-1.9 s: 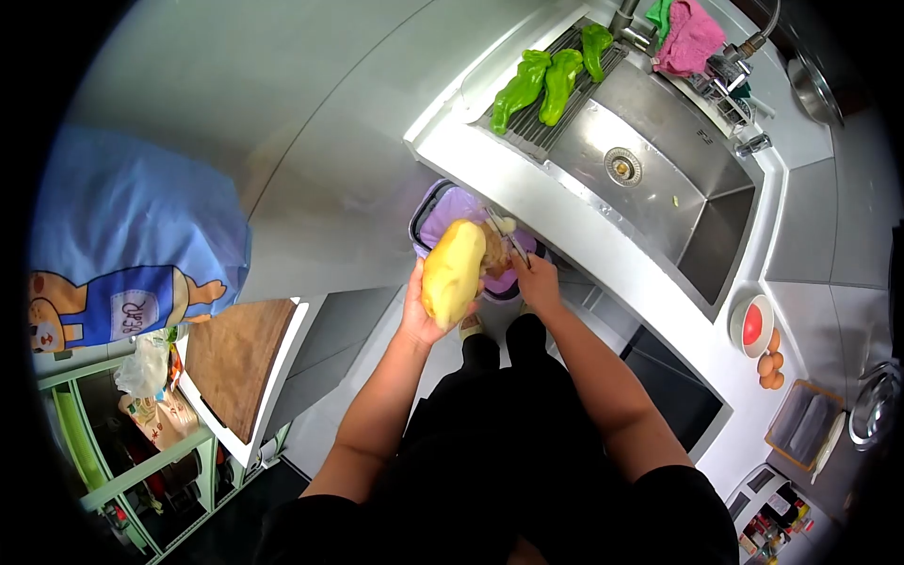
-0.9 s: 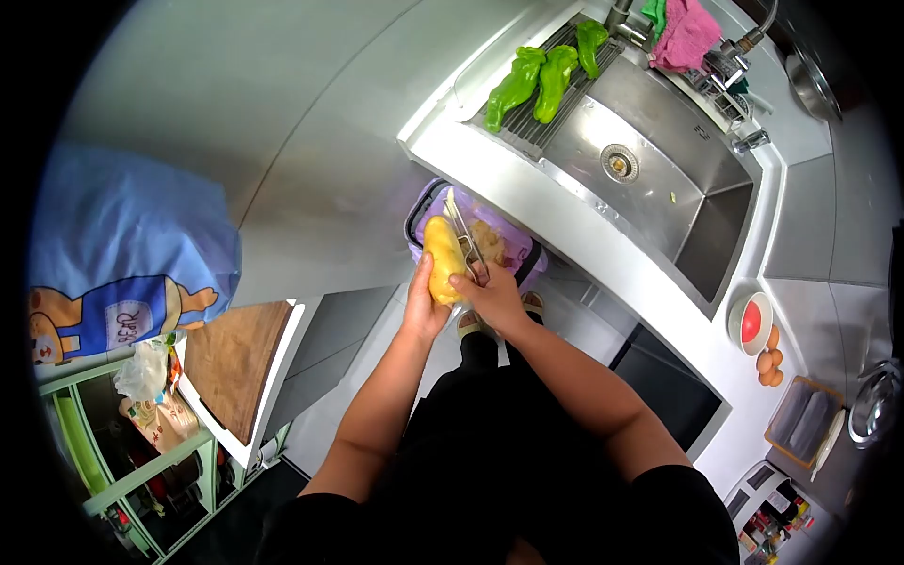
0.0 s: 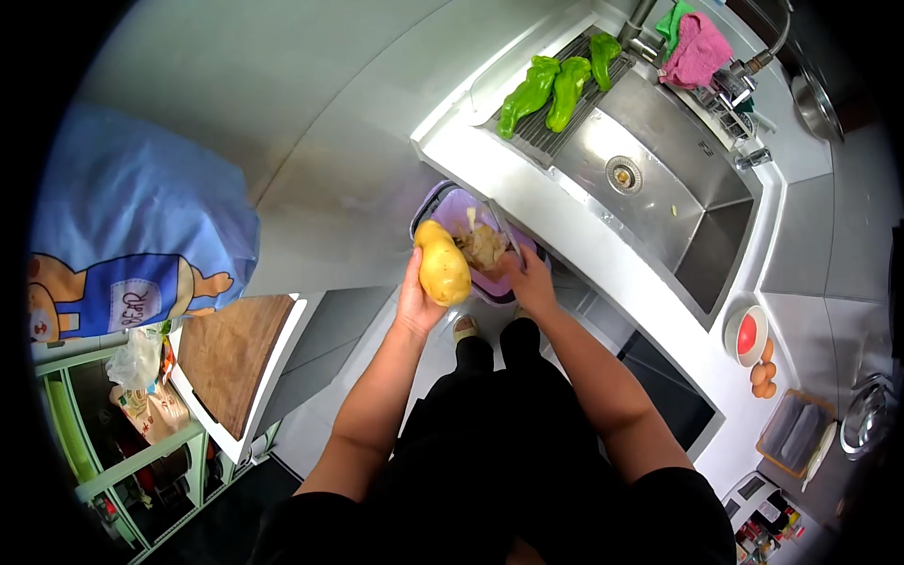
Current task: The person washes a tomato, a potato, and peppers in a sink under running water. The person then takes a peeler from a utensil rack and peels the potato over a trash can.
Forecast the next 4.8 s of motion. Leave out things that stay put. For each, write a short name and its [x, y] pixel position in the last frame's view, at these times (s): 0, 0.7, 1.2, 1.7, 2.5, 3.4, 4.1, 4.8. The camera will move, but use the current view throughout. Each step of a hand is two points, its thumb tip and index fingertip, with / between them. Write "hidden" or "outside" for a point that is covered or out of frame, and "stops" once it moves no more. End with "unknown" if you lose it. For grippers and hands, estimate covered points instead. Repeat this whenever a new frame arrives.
large yellow potato: [442, 264] [456, 278] [455, 283] [461, 302] [476, 304] [446, 284] [467, 286] [450, 262]
metal peeler: [508, 237] [488, 269] [476, 284] [503, 255] [522, 258] [508, 252] [518, 241] [499, 255]
left hand: [412, 246]/[441, 240] [431, 247]/[459, 249] [433, 256]/[464, 261] [439, 269]/[476, 275] [464, 276]/[500, 284] [429, 262]/[467, 265] [451, 258]/[482, 263] [428, 245]/[464, 239]
right hand: [498, 258]/[511, 248] [510, 284]/[508, 274] [488, 302]/[509, 295] [509, 269]/[523, 271] [524, 267]/[534, 267] [510, 261]/[519, 264] [522, 264]/[532, 267] [503, 274]/[515, 288]

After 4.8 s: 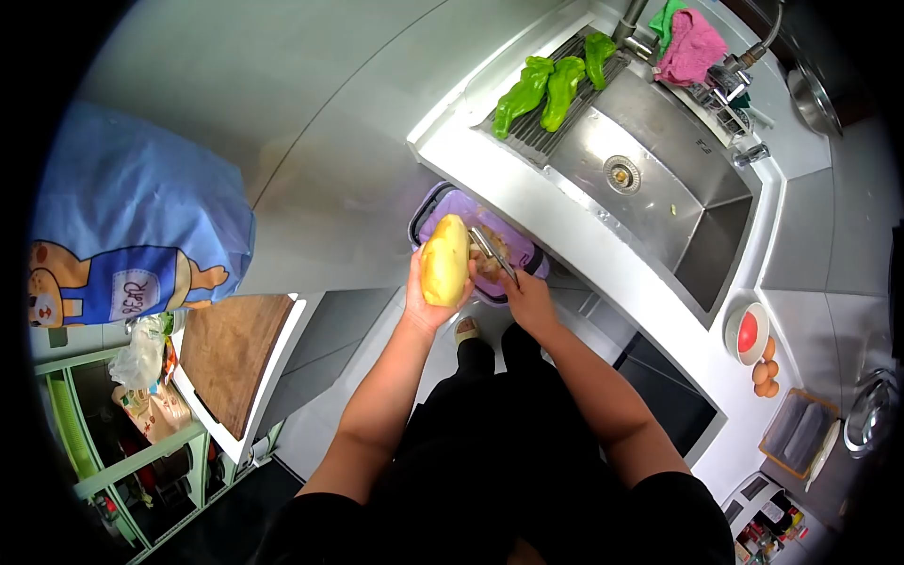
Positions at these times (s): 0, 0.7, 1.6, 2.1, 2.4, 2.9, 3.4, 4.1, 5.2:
large yellow potato: [445, 261] [457, 261] [467, 271] [451, 272] [478, 268] [517, 260] [486, 276] [462, 281] [454, 288]
metal peeler: [494, 254] [491, 252] [487, 263] [505, 262] [526, 233] [576, 238] [547, 242] [477, 289] [500, 252]
left hand: [423, 244]/[459, 238] [430, 238]/[469, 233] [451, 246]/[482, 251] [437, 252]/[465, 255] [457, 249]/[475, 247] [467, 234]/[467, 232] [450, 255]/[502, 255] [437, 260]/[474, 261] [445, 276]/[458, 268]
right hand: [499, 273]/[511, 287] [505, 272]/[503, 302] [498, 281]/[513, 276] [504, 277]/[522, 289] [482, 274]/[503, 269] [538, 268]/[554, 272] [512, 284]/[530, 283] [497, 306]/[508, 292] [506, 269]/[516, 276]

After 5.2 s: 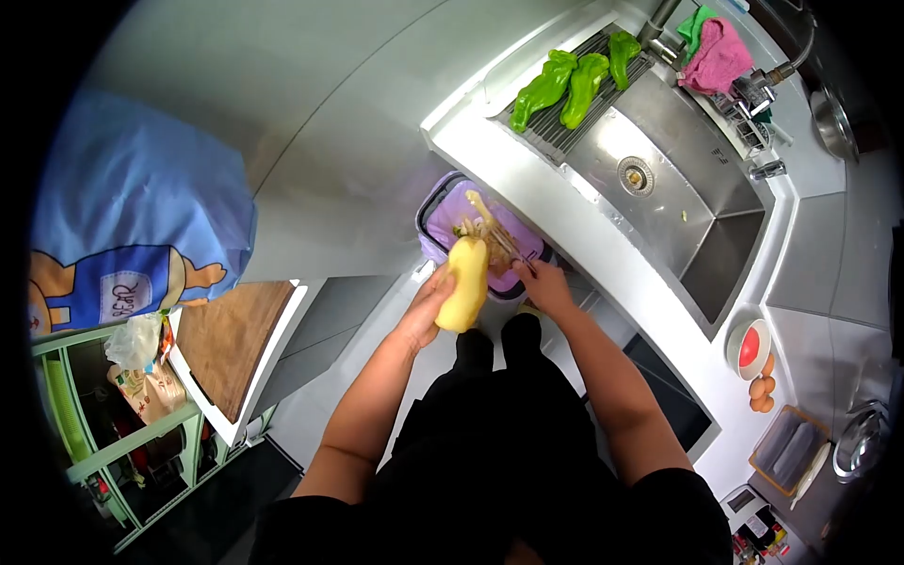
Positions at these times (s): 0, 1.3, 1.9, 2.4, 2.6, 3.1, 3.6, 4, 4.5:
metal peeler: [510, 249] [490, 259] [512, 254] [514, 257] [506, 250] [513, 265] [481, 269] [485, 272] [492, 262]
left hand: [454, 272]/[467, 263] [469, 307]/[453, 251] [472, 313]/[464, 254] [467, 311]/[459, 254] [459, 303]/[455, 245] [463, 302]/[448, 239] [463, 305]/[449, 249] stops
right hand: [515, 266]/[524, 273] [500, 276]/[515, 278] [523, 271]/[538, 277] [518, 270]/[532, 277] [515, 268]/[528, 277] [522, 274]/[538, 279] [494, 285]/[514, 283] [500, 290]/[520, 292] [502, 283]/[520, 281]

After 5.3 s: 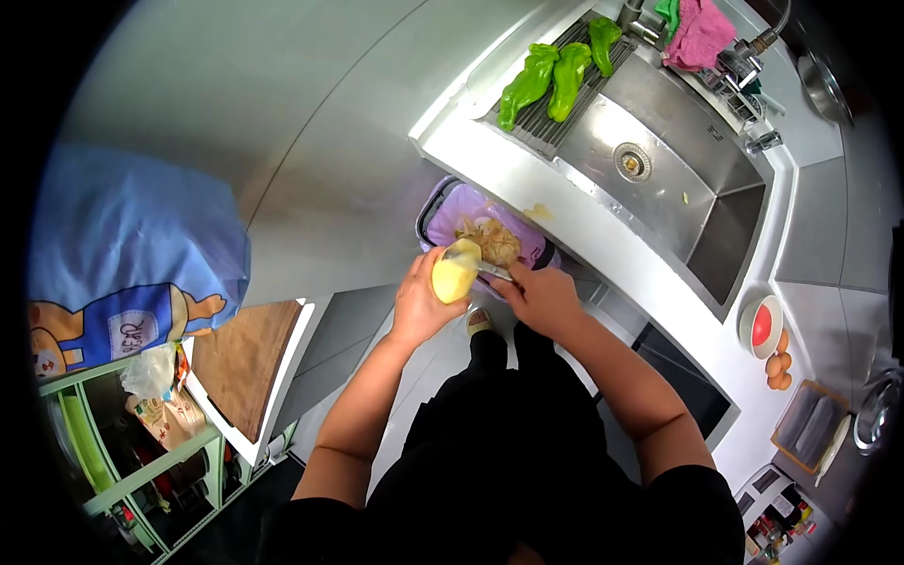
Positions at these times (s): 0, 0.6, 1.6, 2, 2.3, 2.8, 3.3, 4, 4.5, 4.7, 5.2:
large yellow potato: [455, 273] [454, 270] [459, 270] [457, 291] [446, 282] [459, 295] [442, 292] [430, 276] [456, 264] [458, 272] [453, 299]
metal peeler: [482, 266] [487, 263] [492, 263] [478, 276] [487, 258] [489, 268] [526, 240] [519, 257] [479, 309] [479, 308] [476, 290]
left hand: [465, 301]/[444, 251] [467, 295]/[446, 247] [463, 293]/[445, 246] [469, 317]/[449, 268] [460, 309]/[433, 259] [470, 320]/[448, 267] [460, 317]/[423, 261] [417, 282]/[435, 255] [419, 245]/[469, 240] [426, 248]/[473, 246] [428, 270]/[466, 273]
right hand: [501, 279]/[522, 281] [494, 280]/[514, 281] [479, 288]/[495, 258] [475, 292]/[485, 275] [500, 279]/[513, 269] [507, 286]/[526, 279] [534, 264]/[546, 276] [520, 269]/[530, 274] [503, 316]/[523, 305] [504, 313]/[528, 303] [497, 297]/[514, 290]

